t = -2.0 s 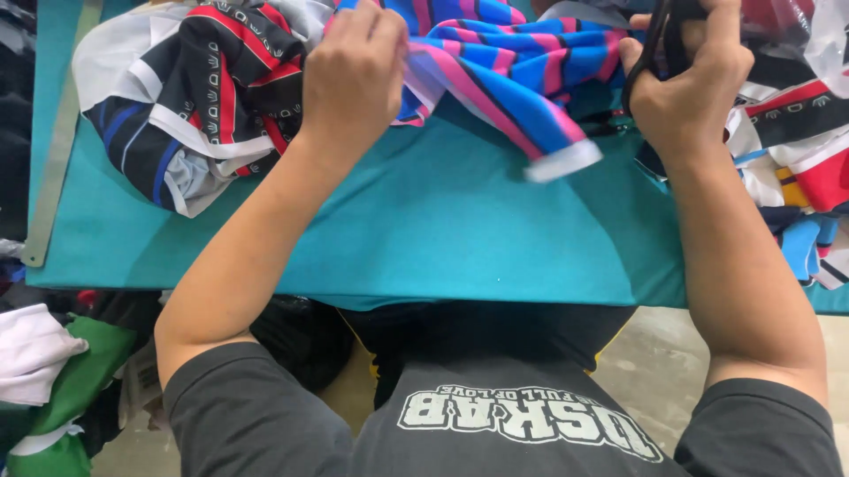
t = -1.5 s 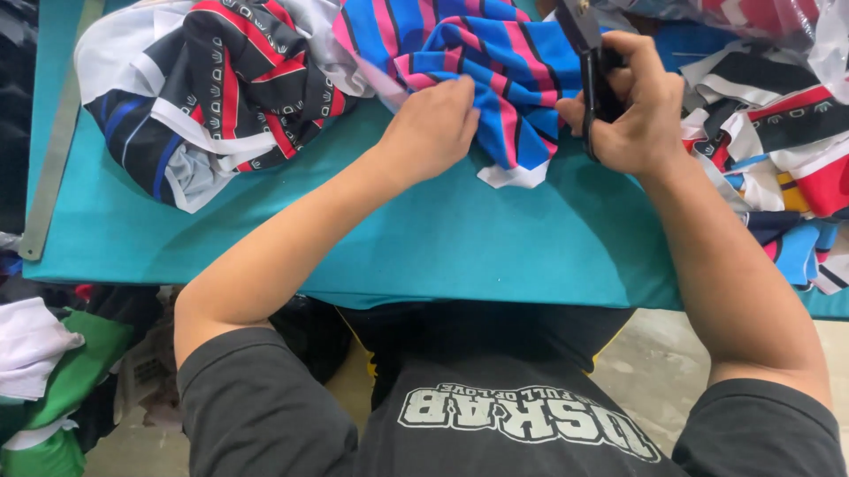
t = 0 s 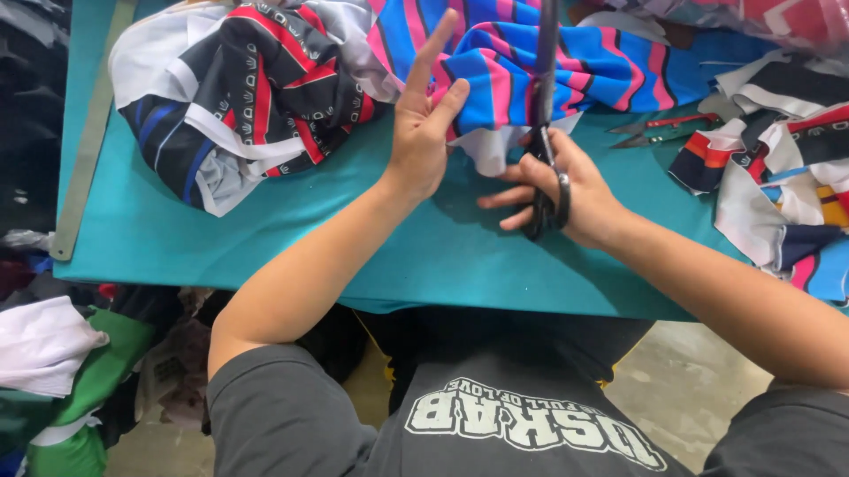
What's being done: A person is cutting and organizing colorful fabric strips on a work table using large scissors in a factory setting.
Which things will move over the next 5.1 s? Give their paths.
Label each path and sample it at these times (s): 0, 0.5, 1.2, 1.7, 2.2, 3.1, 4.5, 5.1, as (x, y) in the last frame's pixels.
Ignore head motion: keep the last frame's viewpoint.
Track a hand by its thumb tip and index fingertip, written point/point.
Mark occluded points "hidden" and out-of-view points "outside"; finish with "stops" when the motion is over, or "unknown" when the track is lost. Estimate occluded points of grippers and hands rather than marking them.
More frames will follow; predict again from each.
large black scissors: (543, 99) (695, 45) (535, 88) (618, 53) (684, 42) (621, 50) (591, 59) (637, 36)
blue and pink striped fabric: (511, 64) (498, 68) (489, 63) (491, 71) (507, 78) (504, 83) (515, 84) (511, 91)
left hand: (466, 82)/(449, 23) (470, 91)/(482, 69) (452, 90)/(476, 66) (456, 92)/(483, 78) (468, 102)/(497, 94) (491, 113)/(508, 102) (504, 156)/(530, 112) (471, 159)/(522, 122)
right hand: (524, 157)/(523, 147) (625, 59)/(664, 36) (511, 163)/(525, 134) (562, 77)/(598, 54) (609, 107)/(681, 51) (587, 110)/(624, 53) (560, 120)/(605, 50) (582, 104)/(644, 30)

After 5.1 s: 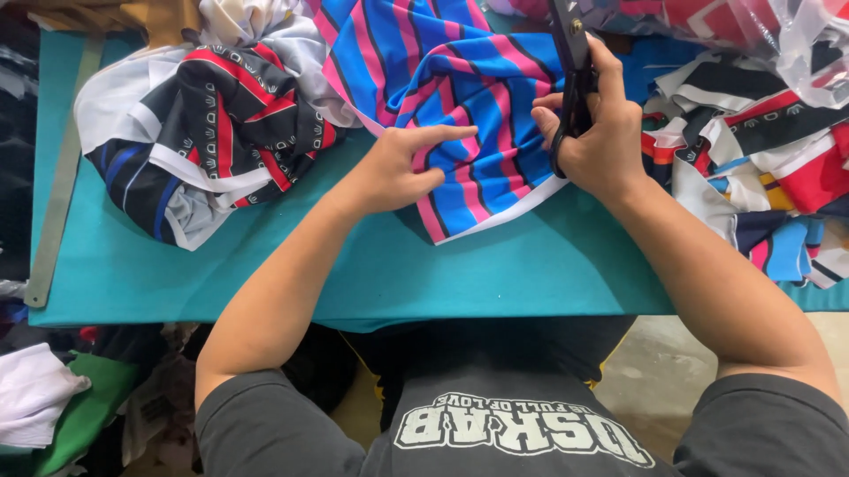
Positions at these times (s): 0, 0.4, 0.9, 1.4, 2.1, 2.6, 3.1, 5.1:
large black scissors: (576, 46) (537, 66) (549, 55) (544, 57) (568, 37) (680, 1) (569, 38) (597, 34)
blue and pink striped fabric: (464, 106) (453, 96) (447, 87) (448, 95) (468, 103) (495, 93) (472, 88) (498, 109)
pale grey-white cloth: (308, 73) (308, 73) (308, 73) (308, 73) (308, 73) (308, 73) (308, 73) (399, 44)
left hand: (434, 173)/(478, 134) (447, 171)/(473, 142) (433, 159)/(471, 123) (426, 171)/(453, 160) (473, 25)/outside outside (371, 24)/outside outside
right hand: (534, 113)/(581, 41) (525, 128)/(552, 57) (528, 121)/(562, 49) (529, 130)/(553, 54) (547, 107)/(585, 38) (618, 61)/outside (537, 119)/(582, 44) (552, 101)/(604, 31)

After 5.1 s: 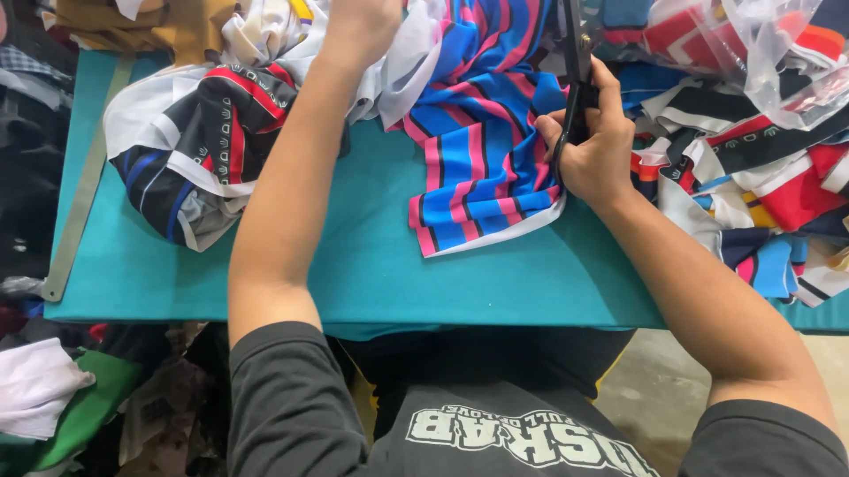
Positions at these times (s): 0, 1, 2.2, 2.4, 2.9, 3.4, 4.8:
large black scissors: (578, 60) (578, 61) (569, 61) (553, 62) (584, 61) (545, 82) (565, 75)
blue and pink striped fabric: (488, 126) (481, 125) (479, 108) (469, 110) (477, 118) (468, 117) (461, 111)
pale grey-white cloth: (395, 64) (323, 54) (305, 61) stops
left hand: (422, 5)/outside (294, 32)/outside (401, 55)/(395, 47) (395, 23)/(393, 16) (512, 113)/(502, 58) (459, 139)/(408, 117) (443, 153)/(457, 110)
right hand: (539, 120)/(584, 57) (542, 121)/(586, 58) (537, 124)/(581, 60) (530, 130)/(568, 64) (544, 116)/(597, 53) (525, 144)/(560, 72) (526, 139)/(575, 63)

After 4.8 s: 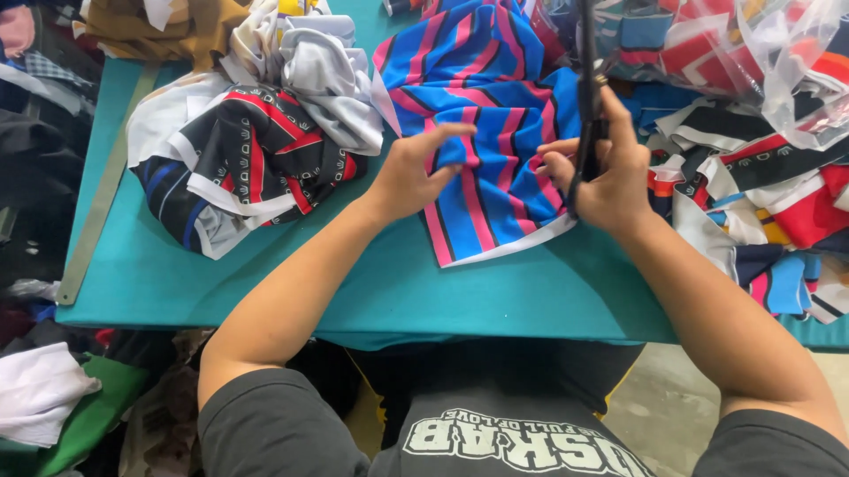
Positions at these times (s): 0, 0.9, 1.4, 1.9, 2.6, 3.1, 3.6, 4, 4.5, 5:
large black scissors: (589, 93) (554, 96) (564, 93) (548, 104) (571, 84) (511, 122) (534, 107) (537, 109) (528, 115) (518, 134)
blue and pink striped fabric: (484, 126) (487, 111) (485, 105) (487, 96) (481, 89) (491, 85) (490, 85) (492, 82) (495, 77) (471, 82)
left hand: (464, 167)/(481, 125) (479, 173)/(480, 108) (480, 187)/(492, 111) (413, 113)/(433, 89) (463, 153)/(470, 100) (446, 143)/(463, 119) (462, 154)/(475, 132) (465, 137)/(489, 123) (460, 115)/(485, 89) (458, 125)/(478, 117)
right hand: (548, 154)/(599, 81) (534, 162)/(561, 98) (544, 155)/(576, 86) (534, 184)/(549, 113) (531, 155)/(581, 89) (511, 204)/(508, 145) (508, 187)/(523, 129) (531, 181)/(526, 140) (524, 186)/(517, 142) (525, 165)/(505, 155)

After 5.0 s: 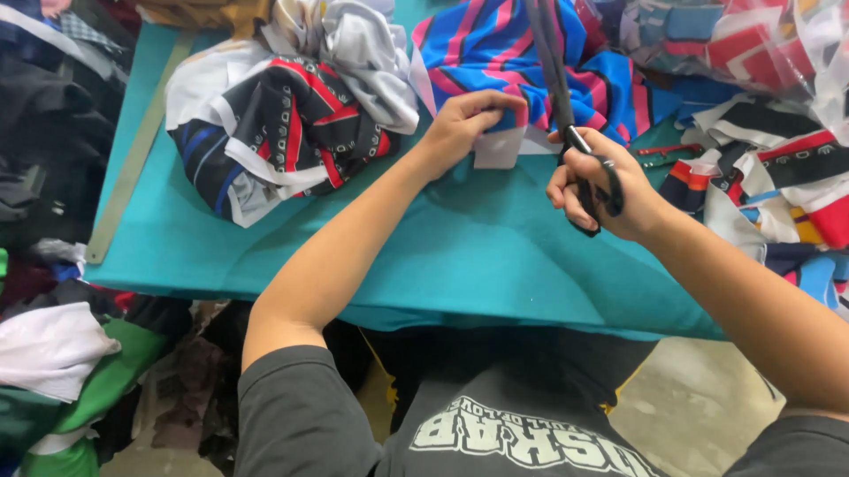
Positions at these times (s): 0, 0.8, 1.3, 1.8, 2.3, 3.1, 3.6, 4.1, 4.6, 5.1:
large black scissors: (565, 122) (563, 250) (555, 236) (554, 235) stops
blue and pink striped fabric: (517, 69) (532, 79) (529, 77) (529, 82) (529, 84) stops
left hand: (501, 112)/(522, 104) (514, 126)/(515, 77) (520, 138)/(520, 76) (524, 134)/(523, 78) (531, 152)/(529, 79) (527, 139)/(531, 83) (535, 160)/(535, 83) (532, 148)/(535, 82) (535, 157)/(536, 82) (531, 142)/(537, 84)
right hand: (570, 153)/(550, 143) (598, 313)/(553, 265) (567, 288)/(539, 253) (552, 291)/(539, 255) (566, 304)/(544, 241) (546, 296)/(534, 253) (540, 297)/(535, 254) (544, 301)/(537, 254) (539, 298)/(536, 256) (538, 297)/(534, 254)

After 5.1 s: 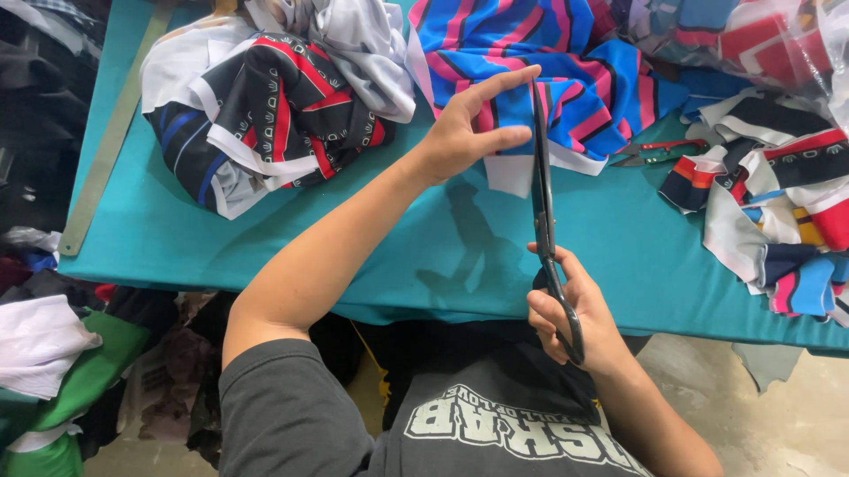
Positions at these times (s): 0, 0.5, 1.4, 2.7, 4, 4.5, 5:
left hand: (528, 133)/(536, 72) (526, 137)/(529, 66) (535, 152)/(530, 58) (527, 144)/(532, 62) (520, 126)/(521, 59) (520, 128)/(521, 56) (525, 141)/(527, 60)
right hand: (530, 296)/(526, 250) (558, 312)/(544, 239) (538, 301)/(547, 226) (541, 304)/(544, 229) (538, 302)/(543, 231) (540, 305)/(542, 233) (530, 303)/(540, 232)

